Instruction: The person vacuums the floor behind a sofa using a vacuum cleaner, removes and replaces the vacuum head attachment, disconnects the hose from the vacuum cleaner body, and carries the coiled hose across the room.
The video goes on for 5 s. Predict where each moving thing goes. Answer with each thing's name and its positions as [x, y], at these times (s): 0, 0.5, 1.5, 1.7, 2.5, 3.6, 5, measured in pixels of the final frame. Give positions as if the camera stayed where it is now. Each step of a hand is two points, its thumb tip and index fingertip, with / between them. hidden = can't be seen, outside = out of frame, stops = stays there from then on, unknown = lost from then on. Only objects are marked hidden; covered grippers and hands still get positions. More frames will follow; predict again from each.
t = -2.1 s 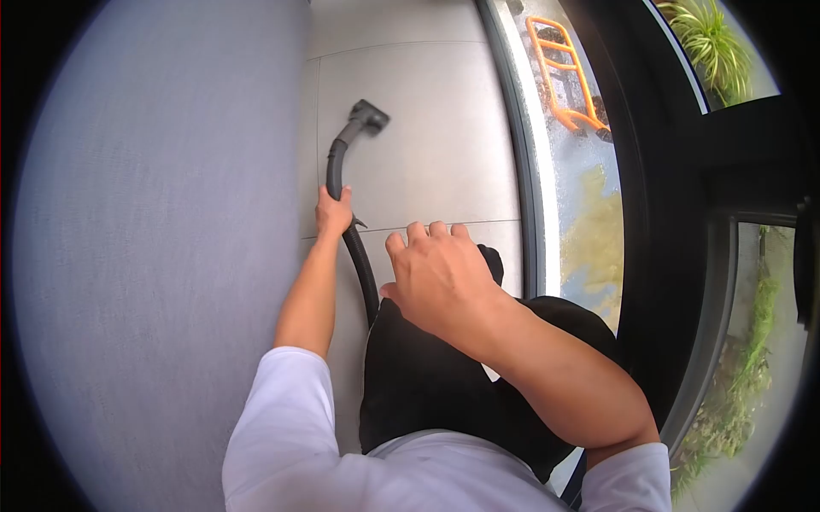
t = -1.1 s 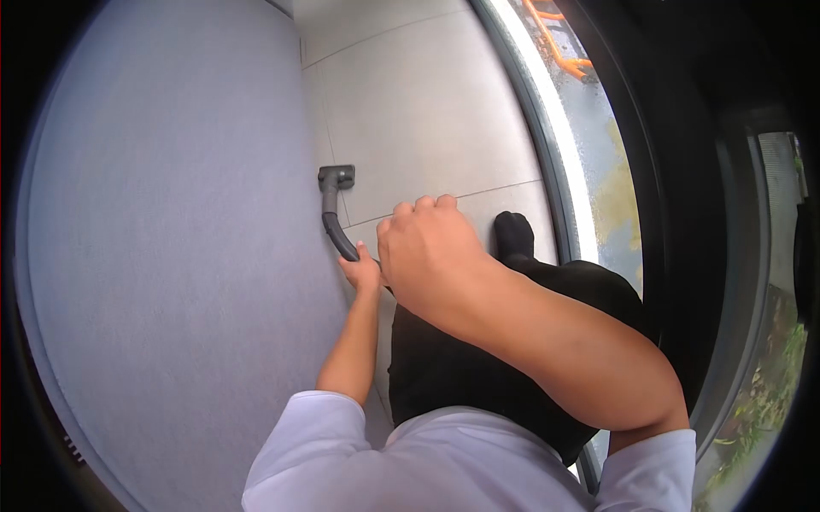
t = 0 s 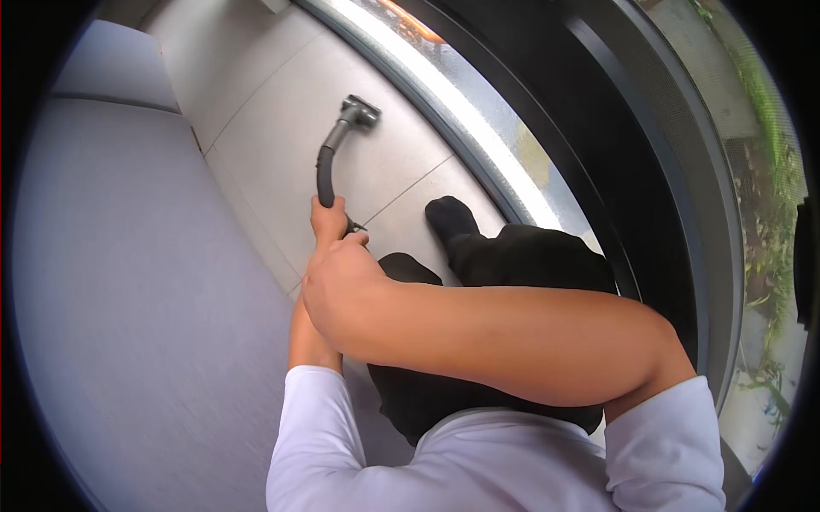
black vacuum hose with curved handle: [325, 186] [290, 198] [290, 74] [273, 108] [311, 122] [323, 111] [367, 145]
grey vacuum brush head: [357, 114] [317, 122] [306, 32] [282, 59] [350, 65] [353, 63] [391, 95]
left hand: [338, 200]/[328, 203] [311, 210]/[302, 209] [298, 79]/[288, 85] [284, 104]/[274, 113] [312, 128]/[305, 129] [327, 131]/[314, 127] [372, 166]/[360, 157]
right hand: [364, 327]/[338, 282] [349, 288]/[315, 239] [275, 119]/[287, 108] [282, 131]/[295, 120] [286, 129]/[300, 111] [247, 136]/[262, 125] [267, 146]/[272, 135]

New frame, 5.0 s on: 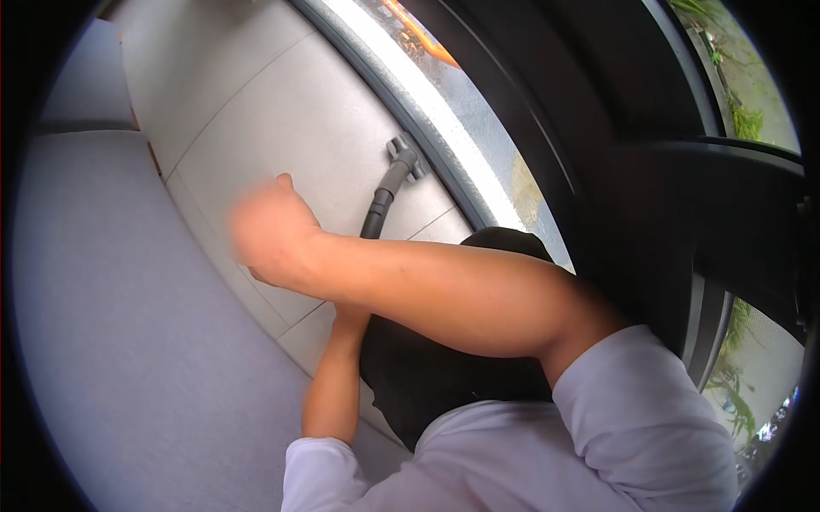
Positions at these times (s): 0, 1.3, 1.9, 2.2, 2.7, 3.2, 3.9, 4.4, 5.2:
black vacuum hose with curved handle: [373, 225] [246, 152] [174, 211] [207, 264] [219, 179] [217, 127] [195, 129] [227, 56] [200, 65]
grey vacuum brush head: [405, 160] [250, 82] [149, 172] [176, 212] [258, 95] [253, 53] [234, 54] outside [233, 13]
left hand: [381, 256]/[364, 238] [259, 163]/[246, 170] [187, 210]/[183, 226] [217, 259]/[211, 277] [224, 195]/[215, 195] [217, 139]/[210, 141] [203, 144]/[194, 145] [232, 68]/[223, 70] [201, 79]/[191, 78]
right hand: [256, 247]/[258, 223] [253, 174]/[274, 152] [239, 194]/[257, 164] [184, 241]/[200, 204] [155, 227]/[169, 194] [106, 215]/[117, 191] [112, 159]/[125, 140] [142, 101]/[163, 83] [152, 96]/[171, 76]

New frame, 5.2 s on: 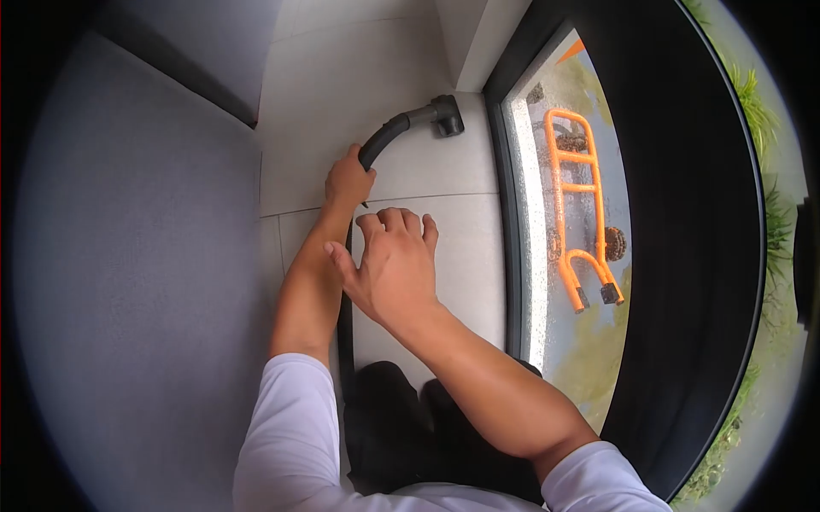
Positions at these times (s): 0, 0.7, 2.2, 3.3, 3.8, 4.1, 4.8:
black vacuum hose with curved handle: [373, 147] [405, 143] [292, 245] [280, 269] [269, 237] [283, 304] [281, 308]
grey vacuum brush head: [443, 115] [467, 117] [318, 170] [289, 201] [282, 163] [292, 230] [274, 233]
left hand: [367, 170]/[355, 153] [402, 167]/[392, 151] [297, 264]/[275, 269] [300, 287]/[278, 289] [288, 249]/[266, 249] [307, 320]/[280, 315] [299, 318]/[280, 316]
right hand: [334, 245]/[366, 223] [308, 267]/[337, 243] [286, 321]/[315, 292] [293, 308]/[320, 281] [297, 311]/[325, 289] [293, 327]/[322, 310] [302, 324]/[340, 314]

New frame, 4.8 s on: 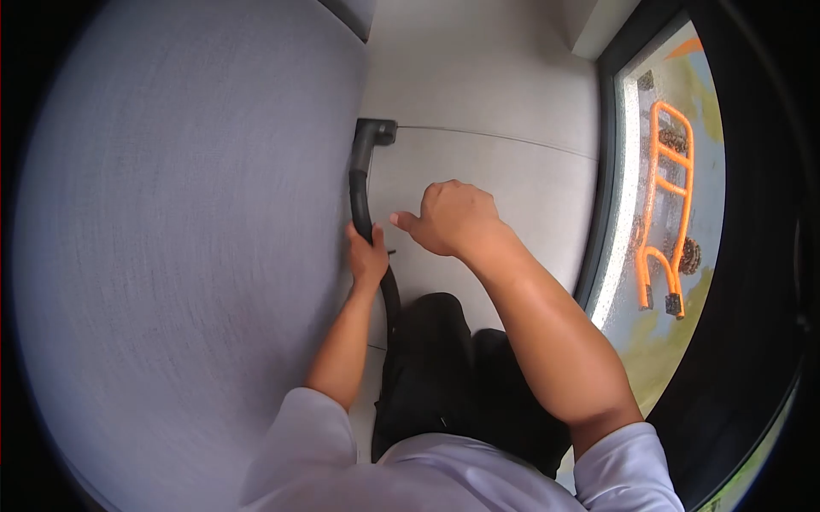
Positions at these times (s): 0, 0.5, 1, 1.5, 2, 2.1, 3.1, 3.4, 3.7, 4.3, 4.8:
black vacuum hose with curved handle: [361, 214] [355, 311] [354, 403] [379, 203] [420, 246] [404, 239] [248, 263] [236, 241] [279, 263] [275, 273] [296, 293]
grey vacuum brush head: [374, 133] [378, 220] [371, 337] [416, 131] [475, 108] [502, 45] [454, 144] [435, 124] [433, 146] [420, 151] [425, 142]
left hand: [379, 227]/[357, 223] [371, 323]/[352, 318] [365, 413]/[353, 414] [392, 223]/[375, 220] [420, 267]/[404, 253] [409, 276]/[393, 269] [232, 346]/[253, 313] [232, 315]/[248, 297] [272, 339]/[268, 309] [279, 333]/[261, 313] [295, 343]/[270, 316]
right hand: [399, 214]/[442, 218] [435, 184]/[476, 201] [412, 191]/[464, 206] [421, 175]/[470, 155] [441, 123]/[455, 128] [462, 98]/[466, 94] [509, 245]/[422, 186] [536, 206]/[424, 164] [436, 173]/[416, 137] [457, 145]/[429, 128] [460, 146]/[432, 128]

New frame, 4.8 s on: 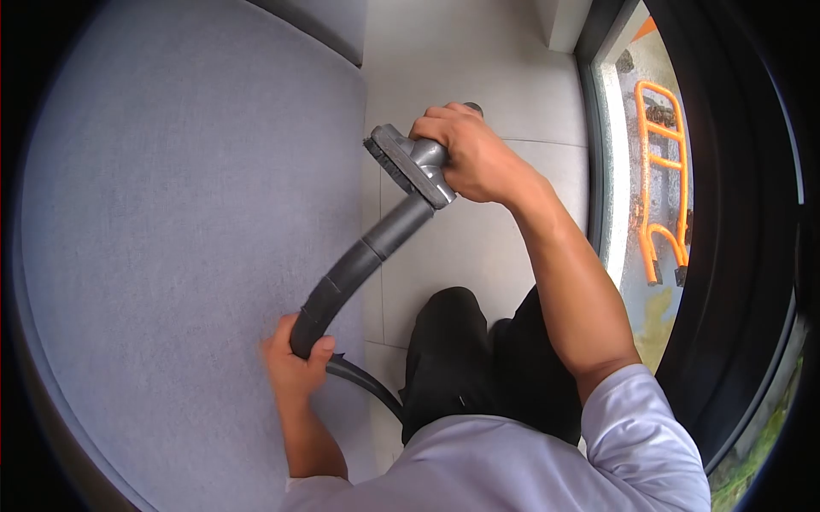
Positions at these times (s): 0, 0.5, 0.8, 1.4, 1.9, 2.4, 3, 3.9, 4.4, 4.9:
black vacuum hose with curved handle: [328, 297] [343, 284] [346, 298] [314, 282] [303, 276] [346, 305] [323, 278] [306, 252] [327, 277] [343, 288]
grey vacuum brush head: [418, 163] [419, 145] [423, 162] [427, 177] [424, 185] [423, 174] [420, 174] [427, 155] [434, 153] [437, 154]
left hand: [331, 336]/[307, 319] [345, 332]/[319, 316] [347, 329]/[323, 316] [314, 313]/[299, 306] [305, 311]/[289, 305] [339, 332]/[312, 316] [338, 326]/[312, 312] [319, 300]/[306, 297] [329, 313]/[313, 308] [343, 319]/[321, 300]
right hand: [447, 162]/[421, 151] [442, 157]/[427, 140] [430, 170]/[424, 148] [451, 179]/[422, 166] [449, 173]/[423, 166] [449, 166]/[423, 158] [449, 167]/[425, 157] [429, 168]/[419, 148] [432, 169]/[423, 149] [437, 171]/[427, 147]

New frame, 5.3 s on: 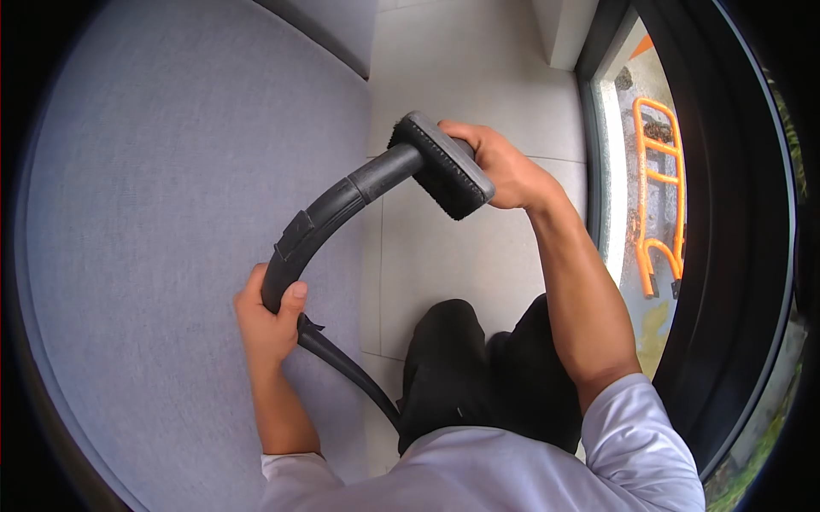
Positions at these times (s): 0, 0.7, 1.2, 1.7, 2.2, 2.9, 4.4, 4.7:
black vacuum hose with curved handle: [300, 238] [340, 264] [425, 256] [450, 222] [478, 126] [450, 145] [444, 83] [369, 133]
grey vacuum brush head: [448, 163] [508, 83] [477, 103] [519, 92] [511, 77] [505, 100] [490, 45] [388, 82]
left hand: [309, 282]/[295, 282] [352, 298]/[336, 298] [432, 281]/[403, 259] [455, 231]/[443, 222] [487, 138]/[469, 135] [451, 164]/[439, 144] [444, 99]/[429, 79] [385, 138]/[359, 137]
right hand: [438, 181]/[431, 161] [494, 96]/[477, 82] [453, 113]/[460, 135] [483, 99]/[482, 106] [475, 133]/[516, 132] [512, 139]/[530, 154] [489, 141]/[550, 143] [490, 140]/[551, 141]

